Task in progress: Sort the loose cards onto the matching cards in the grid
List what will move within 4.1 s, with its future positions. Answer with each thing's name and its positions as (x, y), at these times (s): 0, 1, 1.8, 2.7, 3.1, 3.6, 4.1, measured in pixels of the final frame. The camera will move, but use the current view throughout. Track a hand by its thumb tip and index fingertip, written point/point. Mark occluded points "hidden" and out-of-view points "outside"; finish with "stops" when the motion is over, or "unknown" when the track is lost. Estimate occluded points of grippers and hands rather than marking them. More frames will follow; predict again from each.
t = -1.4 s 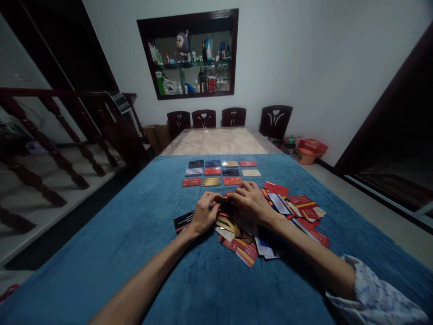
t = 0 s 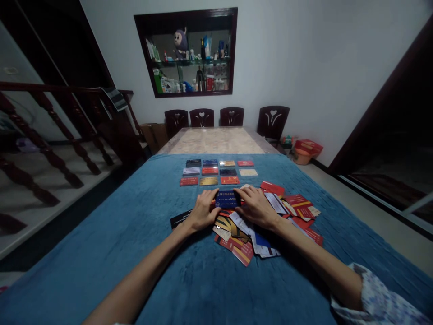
dark blue card: (227, 198) (224, 197) (214, 180) (212, 164) stops
left hand: (218, 208)/(221, 190) (214, 205)/(219, 192) (206, 186)/(211, 178) (206, 172)/(209, 166) (206, 168)/(208, 164) stops
right hand: (237, 206)/(232, 190) (233, 205)/(228, 192) (222, 186)/(219, 177) (219, 171)/(218, 166) (219, 167)/(217, 163) stops

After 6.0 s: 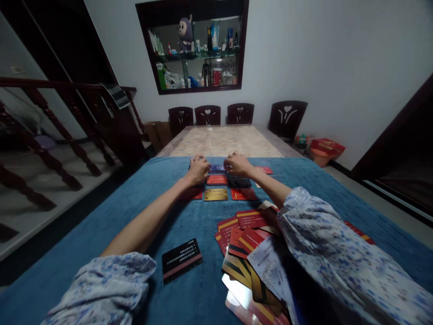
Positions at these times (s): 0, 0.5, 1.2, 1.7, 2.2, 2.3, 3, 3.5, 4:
black card with white text: (182, 260) (182, 260) (182, 260) (180, 259) (180, 258) (180, 257) (179, 238) (186, 231) (188, 229)
left hand: (208, 170)/(212, 170) (199, 192)/(203, 192) (180, 224)/(189, 225) (175, 248)/(176, 250) (181, 266)/(173, 263) (181, 265)/(175, 260) (166, 251)/(172, 251) (169, 239)/(179, 235) (171, 236)/(178, 227)
right hand: (228, 169)/(225, 167) (225, 188)/(222, 190) (203, 229)/(199, 228) (192, 270)/(187, 248) (194, 267)/(192, 254) (193, 266)/(193, 255) (193, 237)/(189, 236) (202, 229)/(195, 225) (206, 229)/(197, 220)

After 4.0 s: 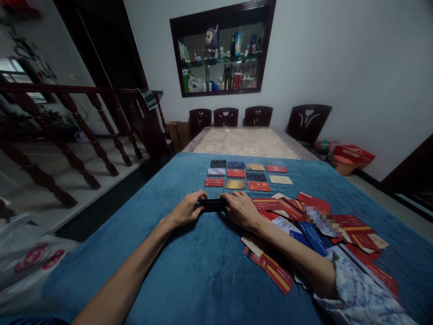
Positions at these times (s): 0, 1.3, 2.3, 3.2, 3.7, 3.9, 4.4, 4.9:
black card with white text: (214, 205) (215, 203) (216, 204) (219, 187) (217, 173) (218, 169) (218, 162) (218, 160)
left hand: (201, 208)/(207, 201) (206, 212)/(210, 197) (208, 212)/(212, 197) (210, 194)/(214, 184) (210, 180)/(214, 171) (210, 176)/(213, 168) (211, 169)/(213, 164) (212, 166)/(214, 163)
right hand: (227, 207)/(220, 199) (226, 212)/(221, 195) (225, 212)/(223, 198) (227, 195)/(226, 186) (226, 179)/(226, 173) (225, 175)/(224, 170) (226, 167)/(224, 164) (225, 166)/(223, 161)

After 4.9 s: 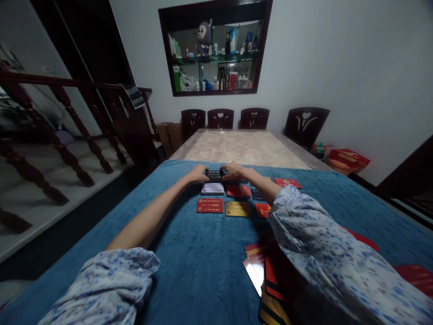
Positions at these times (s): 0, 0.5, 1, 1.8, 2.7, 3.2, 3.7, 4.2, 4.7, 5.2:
left hand: (206, 179)/(209, 175) (207, 180)/(210, 177) (207, 180)/(210, 176) (203, 178)/(209, 169) (211, 192)/(216, 194) (227, 210)/(234, 212) (257, 229)/(264, 234) (303, 256)/(317, 259) (356, 273)/(366, 266) (333, 271)/(353, 265)
right hand: (223, 180)/(220, 172) (223, 181)/(222, 175) (223, 183)/(220, 175) (228, 180)/(222, 168) (241, 188)/(239, 190) (262, 206)/(260, 208) (298, 230)/(297, 233) (360, 257)/(354, 260) (382, 281)/(379, 273) (376, 300)/(364, 271)

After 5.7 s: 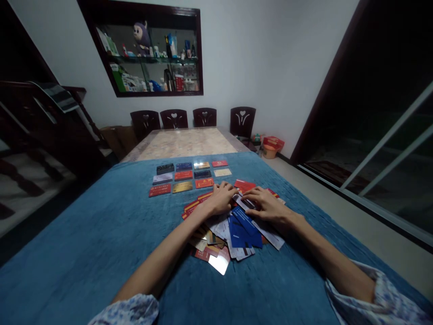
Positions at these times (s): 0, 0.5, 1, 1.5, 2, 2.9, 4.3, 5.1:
pale lavender card: (244, 203) (241, 203) (241, 199) (242, 195) (244, 192) (240, 193) (237, 189) (232, 191)
left hand: (230, 202)/(240, 197) (229, 205)/(238, 205) (231, 202)/(233, 206) (230, 194)/(234, 195) (228, 194)/(237, 193) (227, 193)/(234, 189) (226, 197)/(232, 183) (223, 198)/(225, 192)
right hand: (245, 212)/(239, 202) (245, 210)/(236, 204) (245, 203)/(243, 201) (251, 198)/(247, 197) (246, 196)/(243, 195) (247, 191)/(241, 188) (246, 195)/(243, 183) (242, 198)/(237, 188)

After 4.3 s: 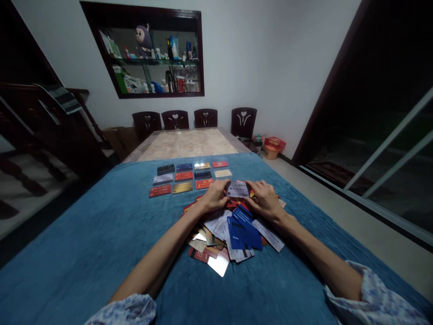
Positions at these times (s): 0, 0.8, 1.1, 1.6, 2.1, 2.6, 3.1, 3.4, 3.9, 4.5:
pale lavender card: (237, 190) (233, 192) (227, 193) (209, 193) (188, 191) (169, 186) (162, 181) stops
left hand: (226, 198)/(232, 184) (223, 199)/(225, 193) (216, 199)/(220, 191) (199, 201)/(203, 192) (179, 199)/(184, 190) (161, 193)/(165, 187) (155, 187)/(158, 182) stops
right hand: (246, 196)/(244, 184) (242, 199)/(238, 189) (236, 199)/(233, 191) (218, 199)/(218, 194) (198, 197)/(199, 190) (179, 190)/(181, 185) (172, 185)/(173, 181) stops

